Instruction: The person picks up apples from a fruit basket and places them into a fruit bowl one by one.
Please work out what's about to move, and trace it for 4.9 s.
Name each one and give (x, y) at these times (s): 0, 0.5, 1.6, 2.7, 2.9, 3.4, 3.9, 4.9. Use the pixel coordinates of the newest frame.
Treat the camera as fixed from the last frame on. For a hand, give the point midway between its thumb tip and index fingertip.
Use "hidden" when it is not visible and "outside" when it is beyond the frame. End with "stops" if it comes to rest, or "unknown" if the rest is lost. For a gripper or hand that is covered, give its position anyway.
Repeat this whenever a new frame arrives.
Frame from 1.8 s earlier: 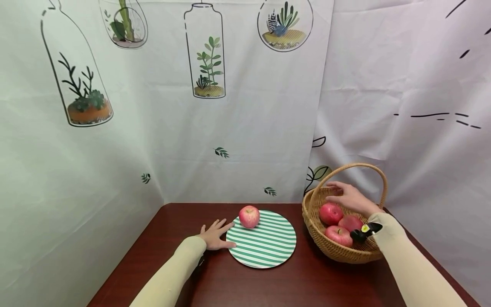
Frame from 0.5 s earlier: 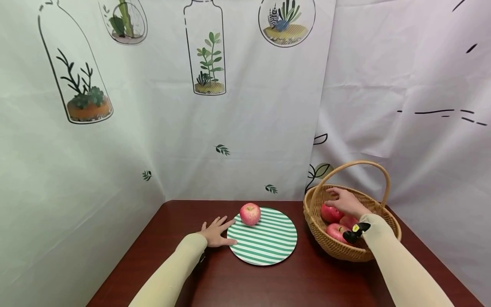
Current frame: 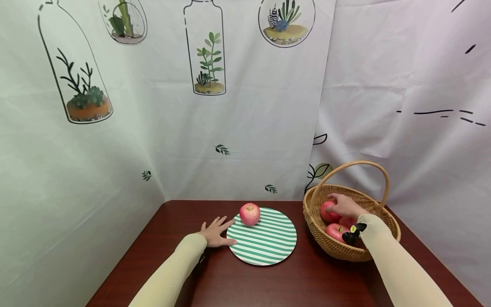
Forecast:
red apple: (331, 211) (331, 212) (330, 211) (331, 210) (331, 209) (328, 204) (328, 202) (332, 202)

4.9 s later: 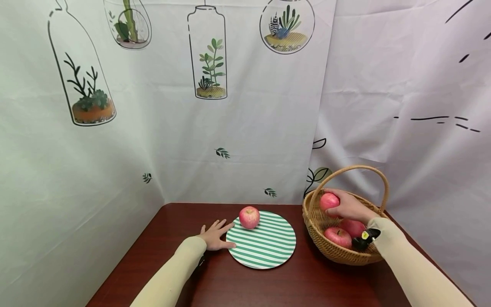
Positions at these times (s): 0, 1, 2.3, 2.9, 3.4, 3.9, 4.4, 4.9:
red apple: (331, 205) (334, 206) (339, 214) (335, 218) (323, 220) (308, 220) (297, 219) (291, 216)
right hand: (323, 203) (326, 205) (331, 216) (324, 219) (312, 221) (298, 219) (286, 220) (279, 214)

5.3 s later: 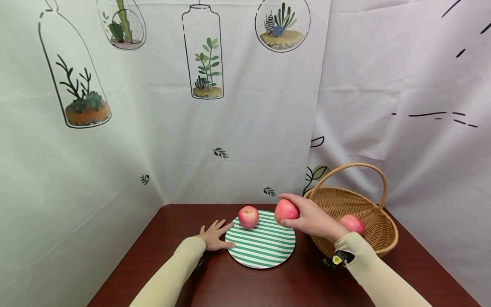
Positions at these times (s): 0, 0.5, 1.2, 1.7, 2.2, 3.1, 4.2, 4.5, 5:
red apple: (287, 213) (282, 215) (278, 215) (273, 217) stops
right hand: (276, 211) (272, 213) (268, 215) (265, 215) (266, 217) (266, 220) (264, 218) stops

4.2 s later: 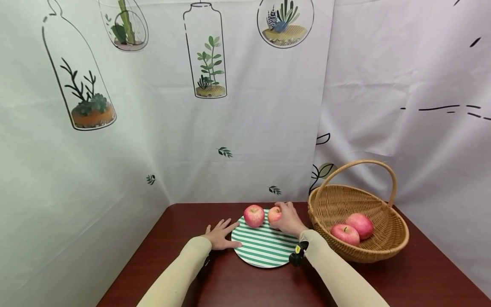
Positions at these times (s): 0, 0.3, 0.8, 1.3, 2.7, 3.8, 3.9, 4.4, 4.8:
right hand: (269, 217) (269, 217) (268, 216) (269, 215) (269, 212) (277, 215) (279, 215) (292, 217) (300, 221)

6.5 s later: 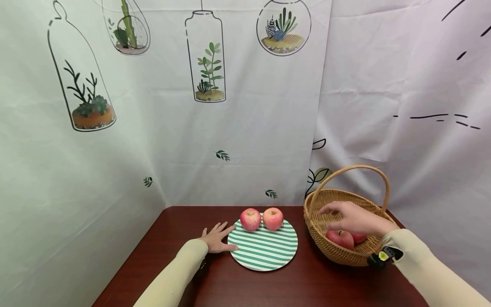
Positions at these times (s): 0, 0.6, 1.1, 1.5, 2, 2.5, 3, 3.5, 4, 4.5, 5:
red apple: (340, 240) (340, 240) (340, 240) (340, 240) (340, 240) (340, 240) (340, 240) (340, 239) (339, 240) (336, 238) (332, 234)
right hand: (321, 223) (320, 226) (324, 221) (325, 219) (325, 224) (324, 232) (328, 237) (329, 240) (332, 244) (330, 244) (324, 237)

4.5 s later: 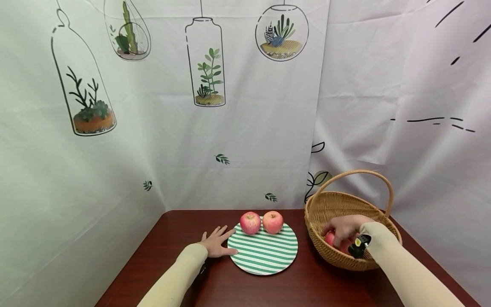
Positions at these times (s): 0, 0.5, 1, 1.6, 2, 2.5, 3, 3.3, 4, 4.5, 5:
red apple: (336, 240) (331, 236) (327, 230) (324, 227) (324, 226) (323, 225) stops
right hand: (330, 246) (324, 240) (320, 233) (319, 229) (317, 228) (315, 227) (314, 224) (314, 223) (312, 222) (314, 221) (316, 220)

